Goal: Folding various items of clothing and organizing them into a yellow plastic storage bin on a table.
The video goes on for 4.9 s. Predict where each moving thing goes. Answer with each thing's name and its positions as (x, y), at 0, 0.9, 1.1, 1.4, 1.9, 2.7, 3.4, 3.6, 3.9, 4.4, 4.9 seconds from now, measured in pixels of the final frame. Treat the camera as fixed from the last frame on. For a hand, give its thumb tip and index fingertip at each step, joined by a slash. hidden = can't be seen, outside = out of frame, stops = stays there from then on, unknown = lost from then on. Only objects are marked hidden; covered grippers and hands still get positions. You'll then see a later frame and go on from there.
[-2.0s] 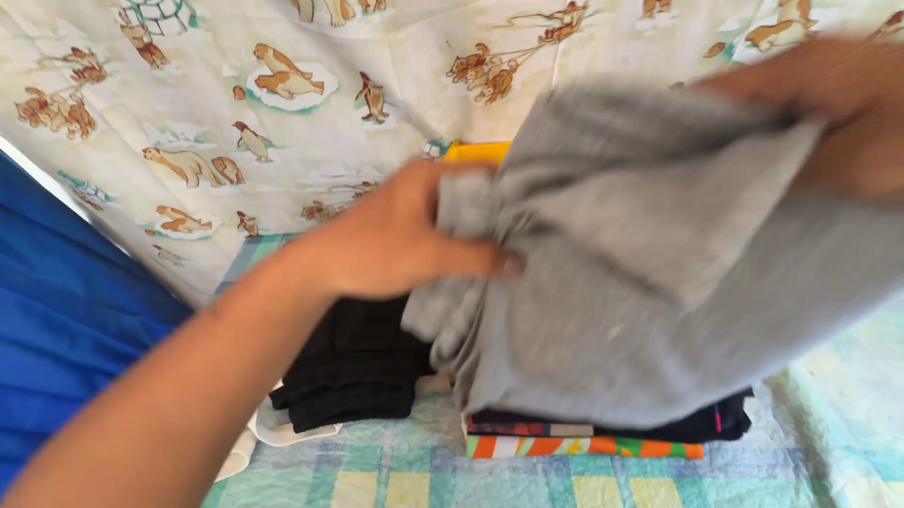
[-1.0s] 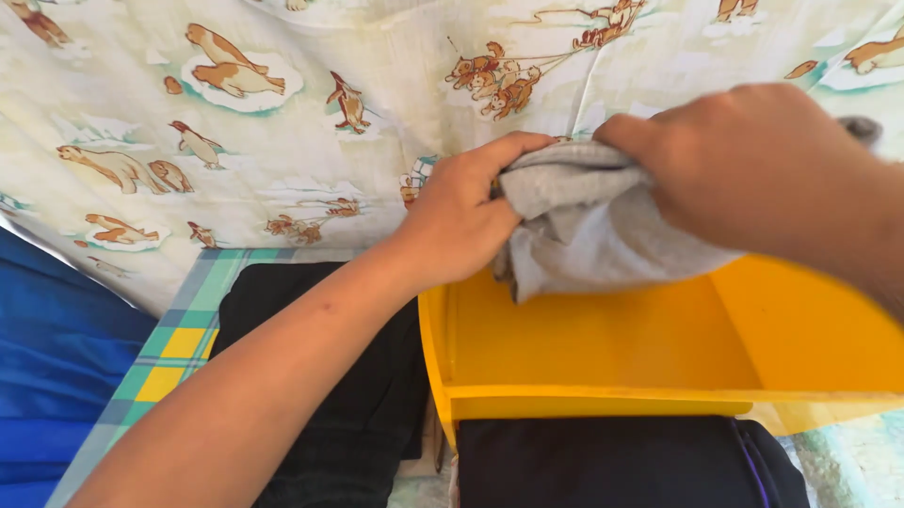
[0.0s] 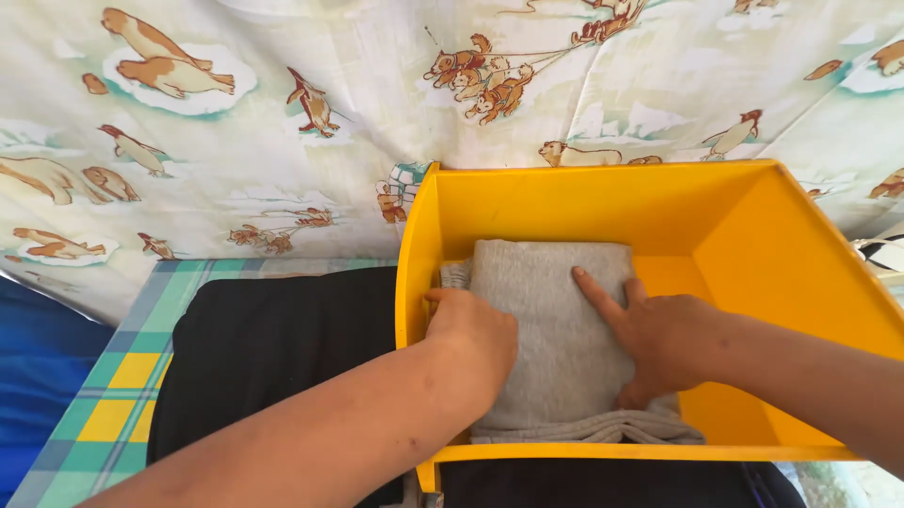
left hand: (469, 384)/(488, 338) (511, 221)/(508, 185) (542, 249)/(520, 201) (543, 252)/(522, 205) (554, 265)/(514, 186) outside/(339, 438) outside/(194, 502) outside outside/(170, 496) outside/(192, 498) outside/(320, 474)
right hand: (618, 410)/(574, 268) (589, 427)/(529, 296) (585, 431)/(527, 299) (585, 427)/(521, 294) (617, 356)/(607, 242) (652, 434)/(639, 322) (643, 406)/(640, 306) (643, 398)/(641, 303) (645, 421)/(643, 316) stops

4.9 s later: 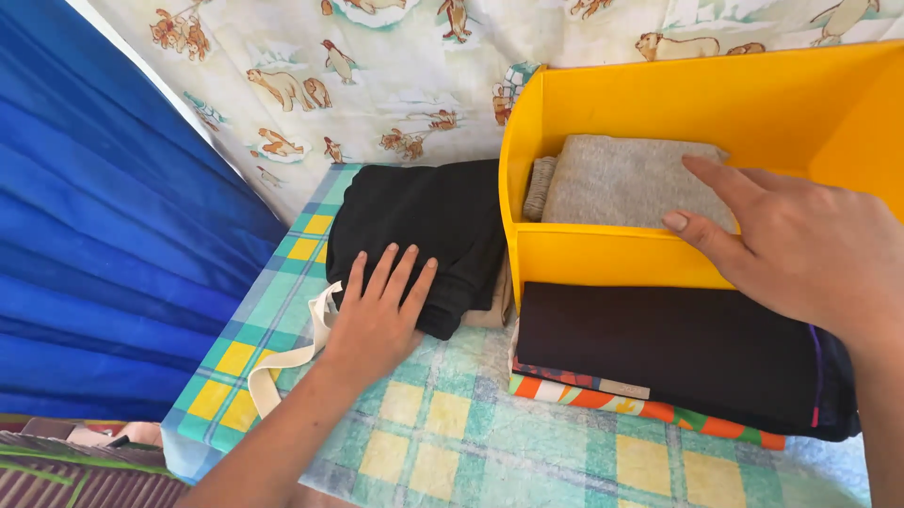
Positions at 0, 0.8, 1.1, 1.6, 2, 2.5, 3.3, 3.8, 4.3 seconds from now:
black pants with white drawstring: (421, 240) (414, 231) (418, 228) stops
left hand: (417, 318)/(433, 263) (421, 303)/(429, 267) (416, 279)/(422, 250) (411, 278)/(409, 268) (414, 312)/(400, 235) (404, 285)/(396, 222) (407, 265)/(383, 218) (410, 264)/(385, 215) (419, 280)/(417, 210)
right hand: (675, 220)/(695, 158) (651, 229)/(668, 174) (476, 304)/(459, 264) (441, 271)/(398, 233) (448, 259)/(426, 232) (434, 285)/(404, 215) (410, 327)/(426, 271) (429, 273)/(465, 231) (432, 210)/(479, 224)

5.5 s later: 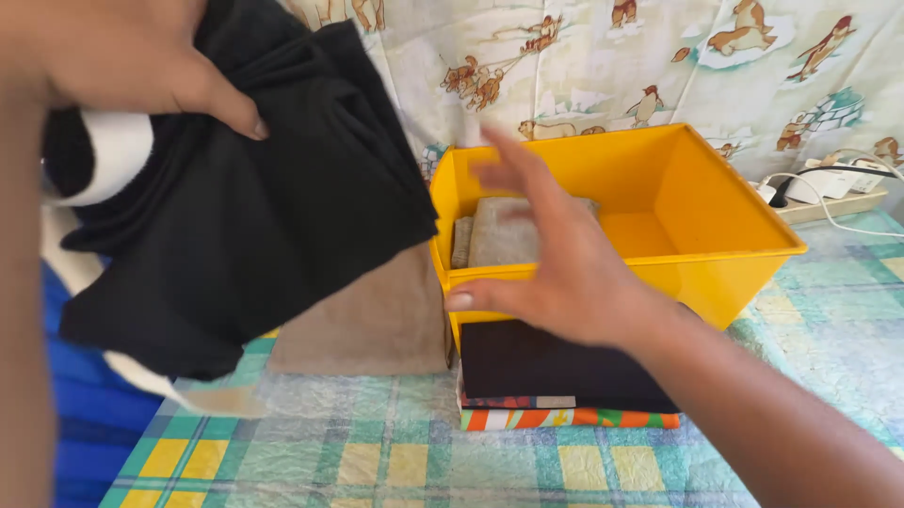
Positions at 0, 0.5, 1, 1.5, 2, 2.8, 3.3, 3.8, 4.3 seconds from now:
black pants with white drawstring: hidden (430, 176) (569, 58) (491, 119) (509, 209) (536, 221) stops
right hand: (449, 304)/(488, 128) (579, 199)/(541, 140) (671, 43)/outside (611, 120)/(589, 106) (562, 279)/(545, 258) (600, 263)/(562, 175) (619, 279)/(563, 179) (607, 286)/(554, 195) (600, 283)/(552, 192)

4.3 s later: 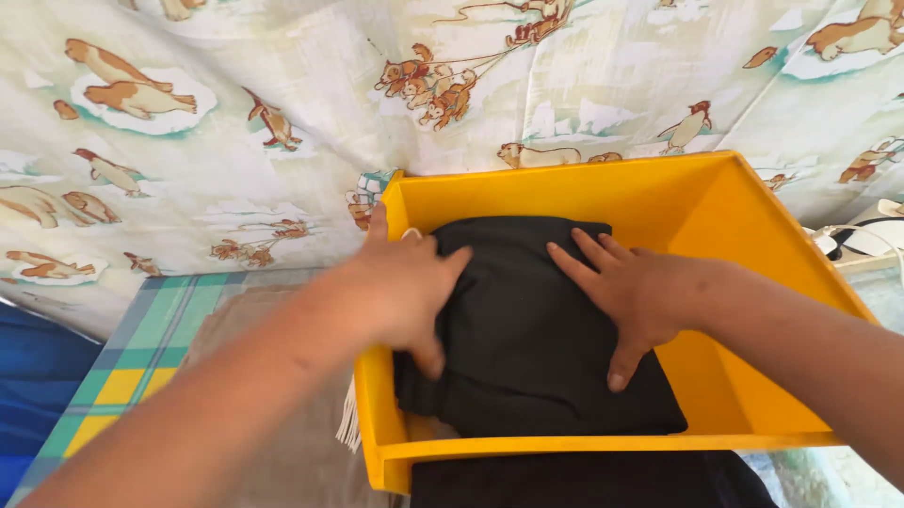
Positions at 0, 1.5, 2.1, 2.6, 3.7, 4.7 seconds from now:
black pants with white drawstring: (530, 327) (512, 331) (525, 330) (512, 343) stops
khaki folded pants: (275, 395) (275, 395) (275, 395) (275, 395) (275, 395) outside
left hand: (437, 382)/(470, 251) (412, 338)/(414, 295) (475, 395)/(482, 252) (511, 364)/(494, 211) (231, 351)/(193, 321) (143, 407)/(124, 387)
right hand: (616, 394)/(548, 243) (568, 321)/(547, 232) (589, 354)/(550, 232) (572, 338)/(550, 222) (537, 507)/(535, 359) (548, 495)/(543, 361)

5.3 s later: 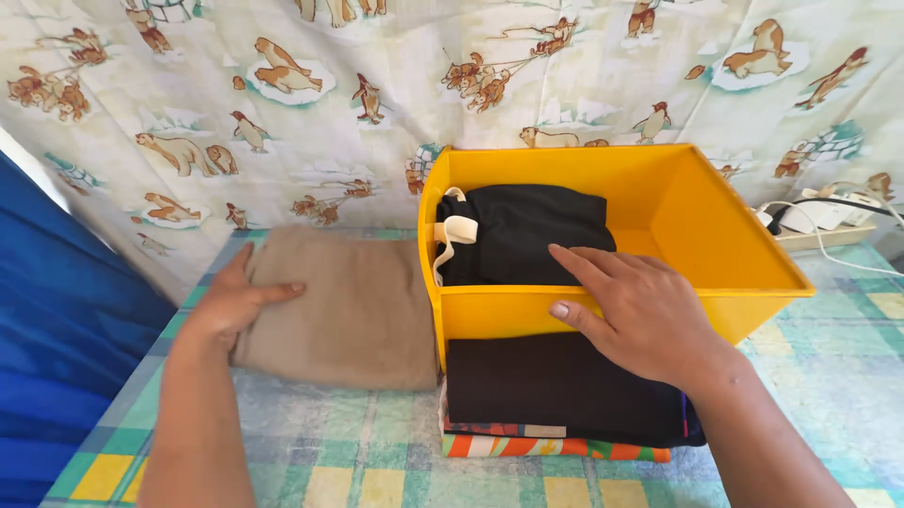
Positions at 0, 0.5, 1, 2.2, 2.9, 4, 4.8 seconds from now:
khaki folded pants: (339, 308) (191, 262) (428, 423) (555, 198) (534, 235) (534, 241) (526, 229)
left hand: (301, 285)/(247, 245) (184, 227)/(183, 12) (399, 446)/(555, 189) (466, 183)/(442, 167) (489, 244)/(469, 211) (509, 217)/(486, 181) (504, 217)/(486, 165)
right hand: (556, 305)/(554, 247) (537, 315)/(553, 208) (579, 484)/(522, 378) (609, 174)/(619, 157) (577, 217)/(622, 190) (546, 248)/(551, 187) (563, 203)/(561, 174)

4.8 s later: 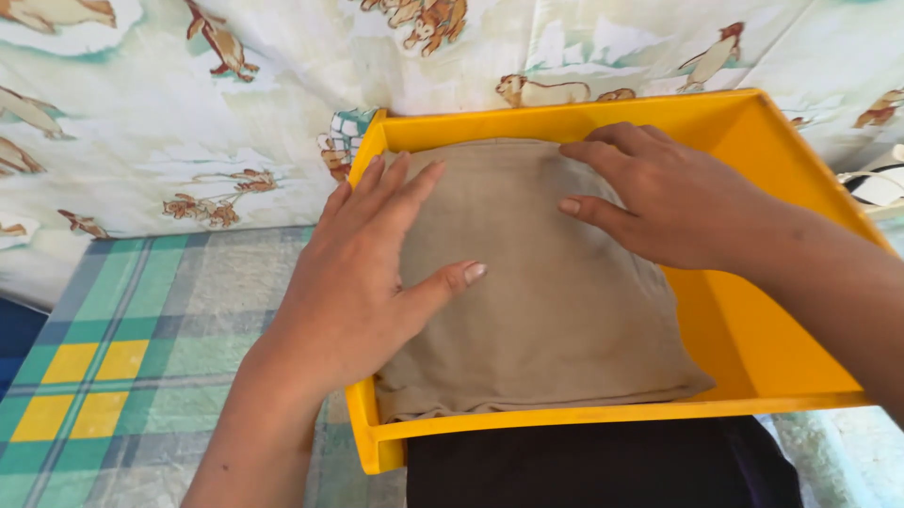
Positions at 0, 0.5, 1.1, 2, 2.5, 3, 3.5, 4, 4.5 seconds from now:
dark folded garment with purple trim: (600, 468) (600, 468) (600, 468) (600, 468) (590, 464) (583, 480) (580, 482) (697, 424) (798, 134)
left hand: (476, 265)/(439, 160) (477, 261)/(438, 160) (473, 269)/(437, 170) (461, 248)/(422, 163) (457, 248)/(421, 156) (458, 254)/(420, 158) (458, 254)/(423, 159) (452, 260)/(418, 161) (449, 254)/(406, 161)
right hand: (568, 206)/(562, 149) (604, 242)/(605, 156) (649, 353)/(607, 320) outside/(550, 436) outside/(545, 422) outside/(556, 482) outside/(545, 479) outside/(658, 411) (764, 142)/(787, 128)

